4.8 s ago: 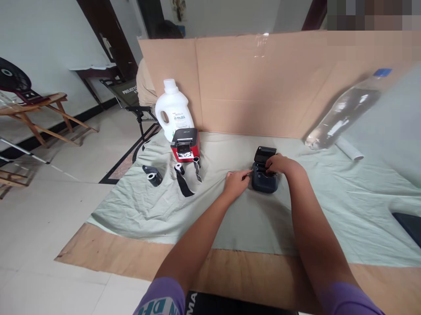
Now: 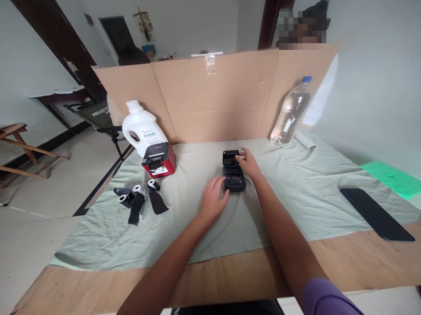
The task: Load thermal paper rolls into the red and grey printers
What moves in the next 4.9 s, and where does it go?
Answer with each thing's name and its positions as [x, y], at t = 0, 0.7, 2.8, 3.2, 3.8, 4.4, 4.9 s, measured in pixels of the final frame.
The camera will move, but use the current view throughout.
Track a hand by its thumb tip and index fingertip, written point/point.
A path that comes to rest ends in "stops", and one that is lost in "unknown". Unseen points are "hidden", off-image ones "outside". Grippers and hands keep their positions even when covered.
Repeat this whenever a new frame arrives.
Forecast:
grey portable printer: [234, 177] [234, 178] [298, 152] [302, 155] stops
red and black printer: [159, 160] [159, 160] [159, 160] [159, 160] [159, 160] [162, 157] [218, 168]
left hand: [227, 190]/[227, 177] [230, 181]/[226, 163] unknown
right hand: [236, 156]/[239, 149] [236, 172]/[237, 164] [294, 159]/[308, 154] unknown

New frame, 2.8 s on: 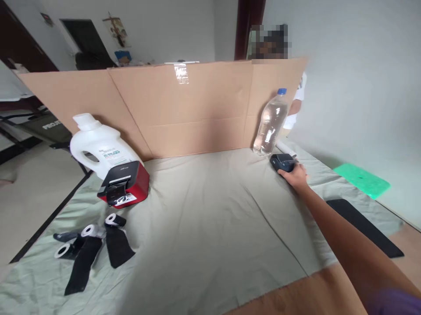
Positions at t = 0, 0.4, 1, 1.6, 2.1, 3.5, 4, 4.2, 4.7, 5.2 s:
red and black printer: [126, 184] [126, 184] [126, 184] [127, 180] [196, 194] [209, 206] [210, 209] stops

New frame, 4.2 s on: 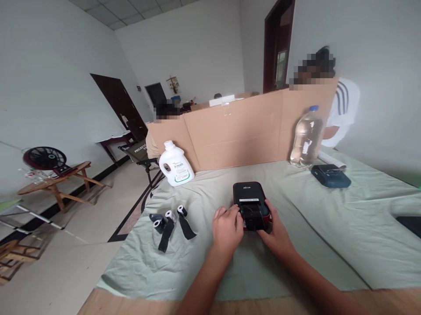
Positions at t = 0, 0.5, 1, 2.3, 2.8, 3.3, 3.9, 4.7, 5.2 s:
red and black printer: [252, 206] [252, 206] [252, 207] [247, 207] [247, 210] [244, 206] [241, 202] [247, 200] [247, 200]
black paper roll with white core: [169, 217] [169, 217] [169, 217] [169, 217] [169, 217] [169, 217] [166, 215] [228, 204] [222, 210]
black paper roll with white core: hidden hidden hidden [249, 198] [212, 178] [191, 196] stops
left hand: [237, 214]/[241, 208] [235, 202]/[236, 202] [237, 204]/[237, 208] [238, 221]/[241, 206] [239, 221]/[235, 202] unknown
right hand: [257, 224]/[266, 200] [258, 224]/[262, 200] [259, 225]/[262, 201] [252, 203]/[248, 201] [206, 184]/[209, 180] [187, 196]/[190, 193] [167, 218]/[165, 216] [233, 206]/[229, 204] [225, 211]/[222, 210]

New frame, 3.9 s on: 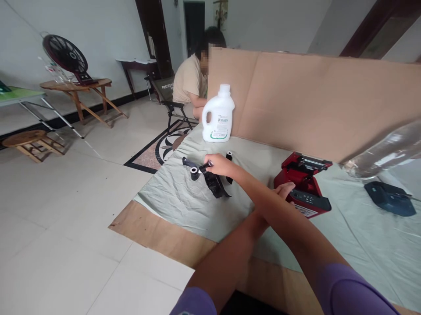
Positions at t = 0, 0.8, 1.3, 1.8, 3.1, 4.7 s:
red and black printer: [305, 188] [317, 190] [317, 190] [317, 190] [310, 195] [313, 196]
black paper roll with white core: [206, 166] [287, 184] [282, 188] [291, 184] [311, 189] hidden
left hand: [294, 203]/[295, 183] [285, 193]/[275, 173] unknown
right hand: [208, 170]/[206, 167] [301, 189]/[293, 185] [287, 189]/[282, 188] [297, 187]/[292, 182] [328, 176]/[318, 174] unknown

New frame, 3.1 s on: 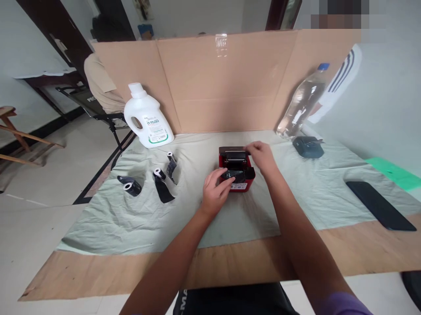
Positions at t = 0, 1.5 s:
left hand: [228, 183]/[234, 180] [230, 182]/[224, 165]

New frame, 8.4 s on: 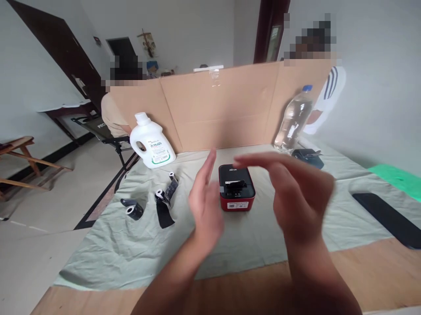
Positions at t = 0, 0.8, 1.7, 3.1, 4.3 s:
black paper roll with white core: [173, 179] [173, 179] [178, 179] [177, 184] [182, 194]
left hand: [217, 171]/[214, 155] [195, 177]/[192, 171] [172, 179]/[171, 168] [179, 182]/[176, 181] [181, 192]/[185, 194]
right hand: [266, 154]/[248, 155] [253, 181]/[247, 181] stops

